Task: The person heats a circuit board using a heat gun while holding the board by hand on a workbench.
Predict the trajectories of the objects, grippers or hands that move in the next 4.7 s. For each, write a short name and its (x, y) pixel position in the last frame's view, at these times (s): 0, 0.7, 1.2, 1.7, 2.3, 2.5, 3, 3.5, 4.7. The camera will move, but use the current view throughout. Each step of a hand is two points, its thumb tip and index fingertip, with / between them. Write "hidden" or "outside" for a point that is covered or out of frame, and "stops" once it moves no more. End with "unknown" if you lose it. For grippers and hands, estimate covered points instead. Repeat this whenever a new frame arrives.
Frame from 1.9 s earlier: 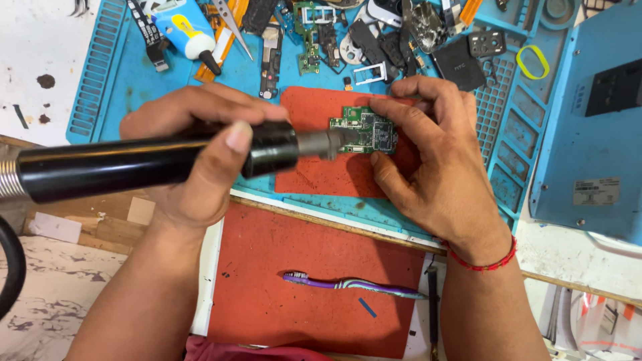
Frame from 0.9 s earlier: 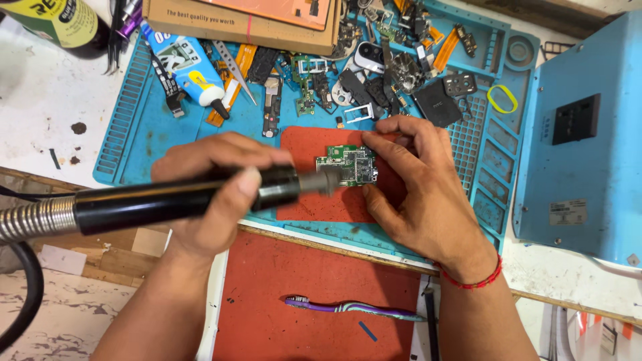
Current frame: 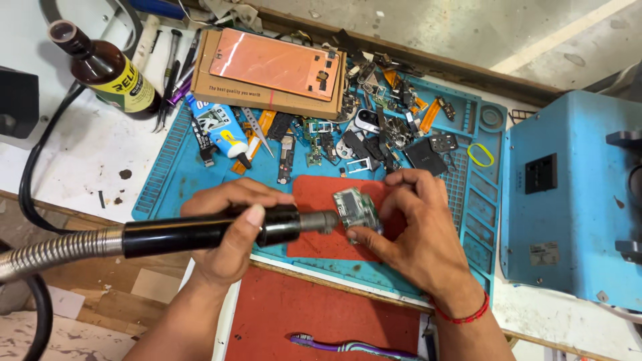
black heat gun with metal nozzle: (208, 232) (207, 227) (211, 229) (213, 226) (219, 231) (220, 233) (217, 234) (221, 237) (214, 228)
left hand: (252, 204)/(263, 203) (256, 199)/(266, 197) (261, 211)/(271, 207) (264, 205)/(270, 203) (265, 210)/(274, 205) (261, 207)/(271, 206) (258, 213)/(271, 210) (264, 214)/(274, 211) (256, 203)/(269, 203)
right hand: (354, 235)/(385, 217) (347, 255)/(359, 193) (344, 256)/(360, 190) (377, 234)/(366, 190) (384, 233)/(369, 190) (382, 234)/(368, 193) (379, 233)/(367, 192) (379, 232)/(367, 192) (377, 230)/(365, 187)

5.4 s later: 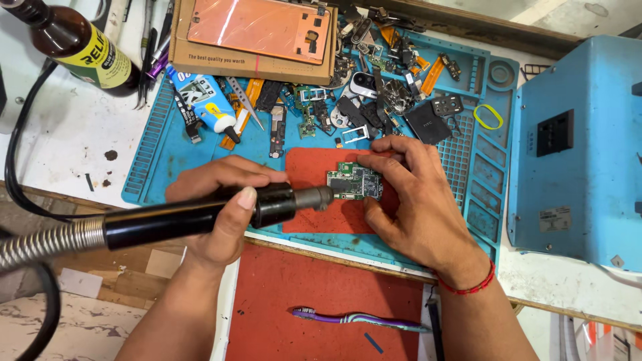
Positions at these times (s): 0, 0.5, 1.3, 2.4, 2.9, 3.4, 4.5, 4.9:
black heat gun with metal nozzle: (198, 218) (198, 218) (191, 204) (186, 205) (208, 215) (199, 211) (188, 214) (185, 206)
small green circuit board: (354, 183) (359, 178) (354, 185) (347, 187) (345, 183) (344, 183) stops
left hand: (239, 184)/(250, 184) (238, 183)/(250, 182) (235, 177)/(248, 179) (229, 176)/(243, 171) (263, 194)/(268, 182) (250, 188)/(260, 184) (237, 187)/(249, 185) (238, 174)/(250, 175)

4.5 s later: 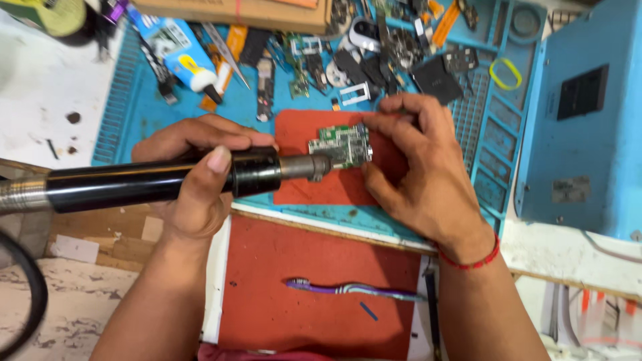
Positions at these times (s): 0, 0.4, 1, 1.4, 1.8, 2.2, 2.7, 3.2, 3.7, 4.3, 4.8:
black heat gun with metal nozzle: (164, 182) (158, 173) (147, 162) (153, 167) (168, 173) (156, 166) (149, 165) (148, 160) (158, 162) (165, 174) (178, 177)
small green circuit board: (340, 147) (340, 147) (345, 132) (350, 140) (351, 141) (352, 143) (351, 142) (350, 145) (349, 145) (349, 144) (343, 144)
left hand: (220, 150)/(235, 149) (220, 135)/(235, 137) (204, 123)/(226, 135) (218, 139)/(236, 140) (226, 135)/(238, 140) (215, 123)/(231, 134) (201, 128)/(221, 130) (193, 117)/(211, 119) (212, 120)/(226, 117) (222, 130)/(233, 125) (240, 142)/(247, 129)
right hand: (372, 169)/(366, 120) (370, 166)/(365, 119) (373, 158)/(376, 107) (358, 164)/(361, 115) (364, 164)/(362, 113) (369, 168)/(360, 120) (368, 168)/(360, 120) (368, 171)/(359, 121) (367, 169)/(362, 120) (366, 169)/(361, 120) (362, 166)/(364, 116)

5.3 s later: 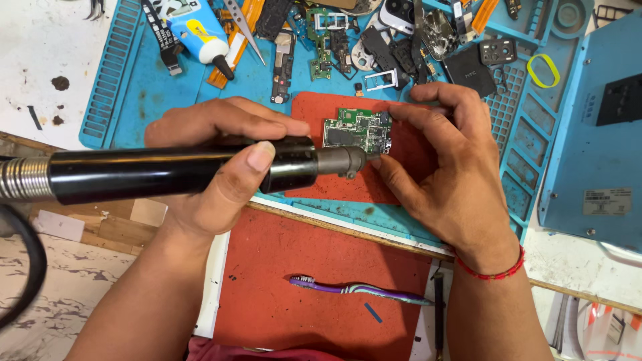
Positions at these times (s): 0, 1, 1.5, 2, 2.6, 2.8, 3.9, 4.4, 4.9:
black heat gun with metal nozzle: (182, 170) (193, 168) (188, 168) (191, 168) (173, 144) (185, 165) (185, 155) (185, 163) (182, 141)
small green circuit board: (357, 133) (354, 136) (355, 136) (359, 131) (358, 136) (360, 136) (364, 138) (361, 154) (393, 160)
left hand: (260, 133)/(268, 123) (267, 137)/(279, 124) (267, 137)/(276, 124) (265, 136)/(275, 124) (253, 118)/(267, 118) (258, 136)/(272, 123) (261, 135)/(271, 134) (261, 135)/(269, 132) (235, 115)/(251, 116)
right hand: (379, 162)/(392, 108) (386, 166)/(383, 111) (388, 166)/(384, 110) (392, 159)/(389, 108) (394, 163)/(387, 108) (395, 165)/(389, 107) (397, 167)/(393, 111) (396, 174)/(388, 119) unknown

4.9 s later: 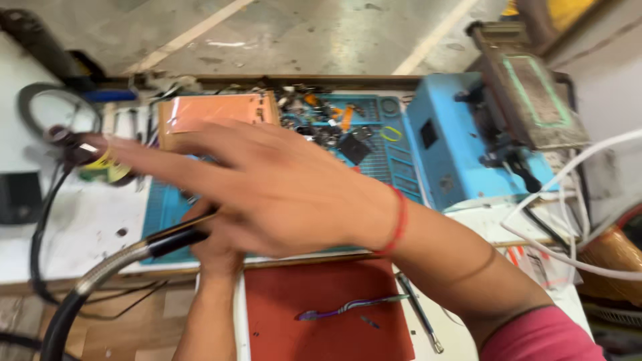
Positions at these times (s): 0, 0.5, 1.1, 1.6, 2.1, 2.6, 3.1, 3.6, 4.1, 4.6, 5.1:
black heat gun with metal nozzle: (201, 229) (208, 232) (214, 227) (207, 234) (211, 232) (213, 233) (207, 232) (208, 232) (207, 233) (206, 229) (201, 229)
small green circuit board: (319, 192) (333, 183) (311, 197) (313, 196) (317, 193) stops
left hand: (231, 204)/(240, 203) (253, 221)/(250, 206) (246, 202)/(254, 202) (238, 206)/(244, 206) (243, 208)/(250, 203) (245, 208)/(252, 207) (237, 205)/(243, 205) (240, 205)/(247, 202) (241, 206)/(246, 204) (236, 199)/(241, 206) (227, 199)/(233, 200)
right hand: (235, 235)/(159, 182) (266, 249)/(227, 224) (320, 215)/(306, 178) (321, 213)/(313, 178) (324, 207)/(313, 177) (325, 206)/(312, 176) (324, 206)/(309, 178) (325, 207)/(308, 178) (323, 207)/(308, 177) (325, 205)/(309, 174) (324, 203)/(315, 175)

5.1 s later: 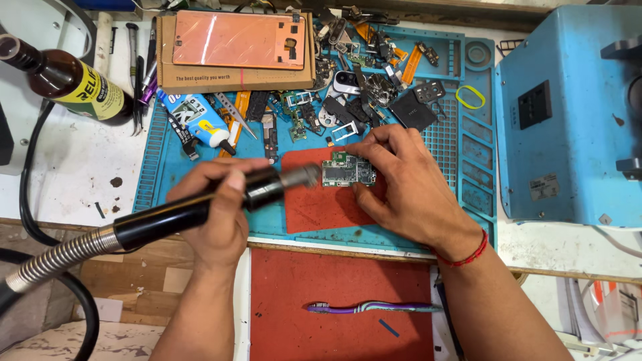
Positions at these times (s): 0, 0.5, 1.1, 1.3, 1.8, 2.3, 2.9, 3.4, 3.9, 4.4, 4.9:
black heat gun with metal nozzle: (199, 211) (195, 212) (197, 212) (197, 209) (204, 214) (197, 212) (194, 208) (191, 208) (188, 201) (179, 198) (187, 204)
small green circuit board: (348, 170) (348, 172) (350, 172) (349, 171) (348, 168) (339, 169) (328, 179) (324, 179) stops
left hand: (234, 175)/(242, 175) (228, 173)/(240, 174) (229, 179)/(238, 176) (230, 170)/(243, 169) (244, 179)/(252, 184) (239, 177)/(252, 176) (233, 172)/(240, 168) (242, 180)/(252, 178) (240, 172)/(251, 172) (216, 161)/(226, 158) (237, 172)/(249, 173)
right hand: (358, 187)/(350, 149) (357, 190)/(348, 151) (359, 190)/(349, 151) (359, 189)/(349, 150) (357, 189)/(350, 147) (350, 188)/(350, 139) (359, 195)/(340, 149) (354, 196)/(340, 149) (354, 196)/(336, 150) stops

